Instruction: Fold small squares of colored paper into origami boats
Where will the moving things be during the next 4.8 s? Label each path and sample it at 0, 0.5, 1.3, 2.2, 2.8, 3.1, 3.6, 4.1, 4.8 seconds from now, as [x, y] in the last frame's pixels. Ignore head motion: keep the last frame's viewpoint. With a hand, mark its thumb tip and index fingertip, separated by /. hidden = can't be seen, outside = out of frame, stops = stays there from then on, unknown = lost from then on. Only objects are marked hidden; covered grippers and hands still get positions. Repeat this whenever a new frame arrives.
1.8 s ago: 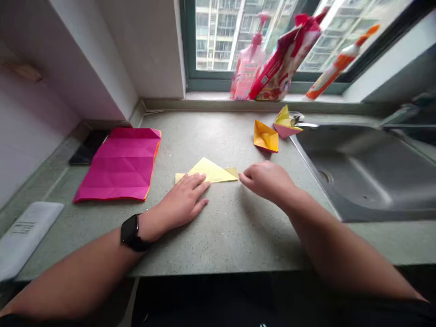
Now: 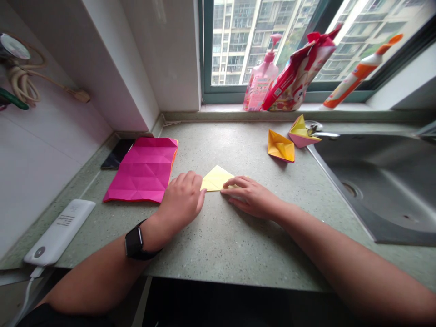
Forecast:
left hand: [203, 190]/[200, 187] [219, 207]/[220, 192] [201, 196]/[197, 202] [197, 182]/[190, 185] [202, 188]/[203, 190] [208, 198]/[216, 199] [215, 198]/[215, 201] [217, 195]/[217, 199] [216, 198]/[221, 200]
right hand: [229, 199]/[219, 197] [229, 198]/[219, 196] [238, 194]/[236, 197] [242, 185]/[244, 193] [232, 192]/[227, 184] [230, 195]/[221, 182] [226, 202]/[218, 190] [226, 196]/[227, 200] [226, 192]/[227, 196]

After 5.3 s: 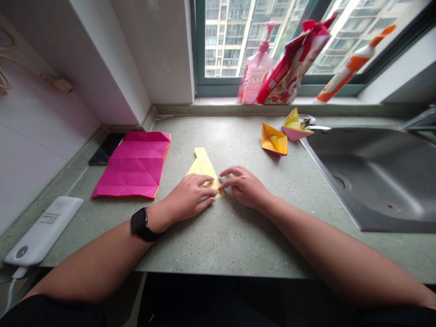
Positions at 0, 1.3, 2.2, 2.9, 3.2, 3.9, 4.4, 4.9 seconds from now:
pale yellow folded paper: [204, 169] [206, 171] [205, 167] [207, 171] [211, 170] [215, 172] stops
left hand: [213, 199]/[218, 197] [202, 187]/[198, 189] [214, 202]/[220, 198] [205, 187]/[203, 170] [208, 193]/[210, 178] [188, 173]/[194, 162] [191, 169]/[194, 167] [193, 167]/[195, 169]
right hand: [233, 186]/[218, 192] [233, 186]/[218, 192] [232, 186]/[218, 192] [224, 189]/[216, 188] [229, 178]/[224, 177] [224, 186]/[218, 183] [222, 192]/[217, 188] [222, 192]/[216, 187]

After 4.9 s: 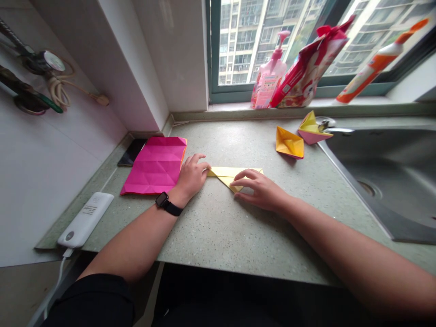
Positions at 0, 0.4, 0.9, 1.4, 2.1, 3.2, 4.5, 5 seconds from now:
pale yellow folded paper: [230, 176] [236, 171] [236, 169] [236, 169] [236, 169] [236, 168] [239, 171] [239, 171]
left hand: [207, 170]/[209, 172] [213, 177]/[215, 179] [224, 186]/[230, 178] [223, 186]/[229, 183] [219, 190]/[226, 195] [232, 199]/[234, 190] [225, 198]/[229, 192] [224, 198]/[228, 193]
right hand: [235, 194]/[230, 189] [243, 183]/[232, 183] [245, 185]/[233, 188] [243, 187]/[230, 190] [244, 187]/[231, 190] [244, 184]/[232, 186] [256, 169]/[245, 170] [258, 166]/[254, 164]

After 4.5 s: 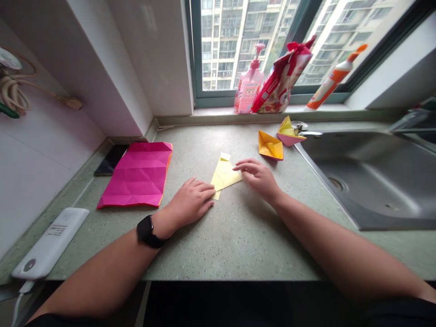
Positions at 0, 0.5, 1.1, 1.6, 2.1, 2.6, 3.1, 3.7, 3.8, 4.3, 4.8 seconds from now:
pale yellow folded paper: [225, 174] [226, 175] [225, 176] [212, 179] [209, 196] [211, 191] [209, 184] [211, 182] [211, 183] [211, 180] [211, 179]
left hand: [213, 203]/[217, 196] [212, 203]/[217, 198] [211, 200]/[216, 188] [197, 175]/[196, 177] [202, 177]/[197, 158] [211, 234]/[206, 221] [205, 199]/[203, 202] [207, 201]/[205, 206] [210, 201]/[209, 206] [210, 200]/[210, 201] [211, 203]/[214, 203]
right hand: [242, 172]/[232, 173] [244, 169]/[240, 167] [238, 175]/[236, 166] [240, 167]/[237, 166] [235, 175]/[230, 174] [233, 180]/[225, 181] [233, 181]/[225, 183] [235, 182]/[225, 185] [233, 184]/[224, 188] [226, 203]/[215, 205] [222, 205]/[214, 204]

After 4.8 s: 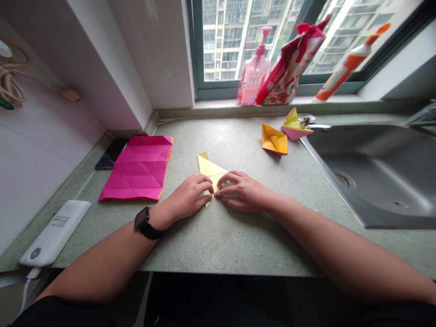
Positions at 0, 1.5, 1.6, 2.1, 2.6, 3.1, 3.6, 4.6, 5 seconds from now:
left hand: [211, 197]/[214, 197] [207, 213]/[209, 214] [207, 213]/[208, 214] [210, 195]/[212, 200] [207, 196]/[211, 203] [207, 198]/[209, 200] [213, 205]/[215, 196] [200, 184]/[204, 183] [204, 188]/[205, 181]
right hand: [222, 200]/[214, 199] [220, 204]/[212, 203] [222, 200]/[214, 199] [222, 200]/[215, 198] [222, 208]/[211, 205] [219, 204]/[213, 202] [225, 188]/[218, 178] [232, 176]/[222, 172] [238, 164]/[232, 163]

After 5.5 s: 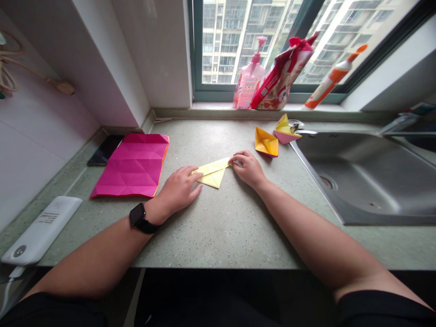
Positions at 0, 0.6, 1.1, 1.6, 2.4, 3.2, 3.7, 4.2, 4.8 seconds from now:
pale yellow folded paper: [213, 173] [201, 182] [199, 180] stops
left hand: [200, 187]/[204, 178] [206, 194]/[214, 187] [208, 195]/[219, 192] [211, 201]/[218, 190] [211, 203]/[219, 195] [211, 202]/[219, 202] [212, 201]/[222, 190] stops
right hand: [233, 163]/[228, 164] [222, 179]/[214, 178] [223, 181]/[217, 179] [222, 180]/[221, 184] [221, 182]/[220, 184] stops

